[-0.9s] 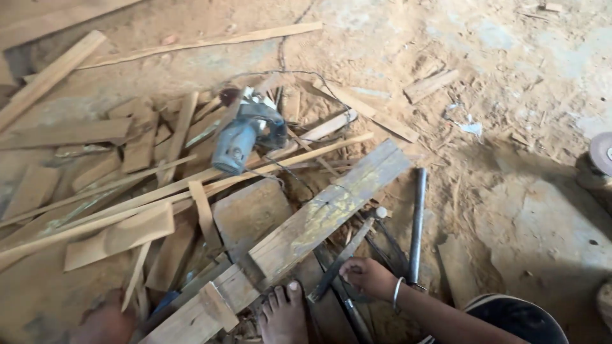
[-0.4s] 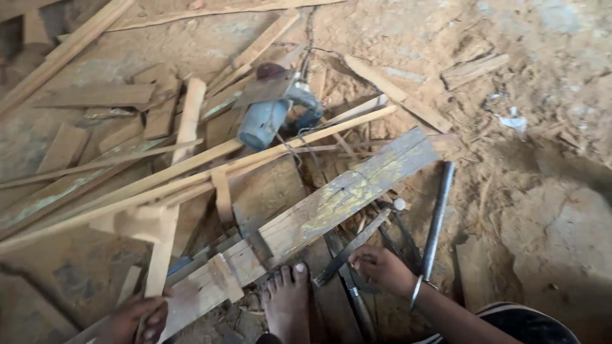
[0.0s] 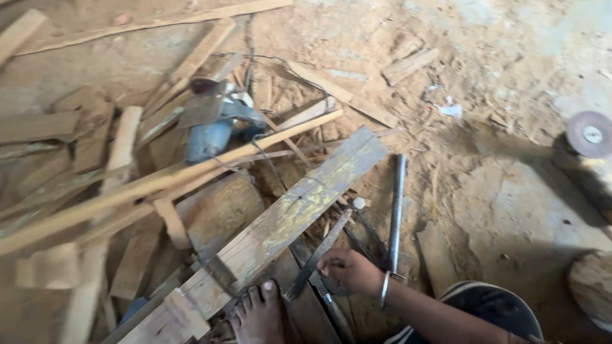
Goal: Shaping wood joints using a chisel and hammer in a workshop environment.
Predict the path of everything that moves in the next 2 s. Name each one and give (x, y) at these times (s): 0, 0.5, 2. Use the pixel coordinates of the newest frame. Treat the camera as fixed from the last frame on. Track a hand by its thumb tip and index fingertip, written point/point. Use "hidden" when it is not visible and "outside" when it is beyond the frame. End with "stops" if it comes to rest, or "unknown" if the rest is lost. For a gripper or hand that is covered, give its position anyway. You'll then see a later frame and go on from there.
long flat pale wooden slat: (96, 244) outside outside
left hand: (273, 288)/(257, 283) (273, 303)/(269, 291) outside
right hand: (328, 271)/(323, 269) (338, 269)/(331, 266) (345, 252)/(339, 251)

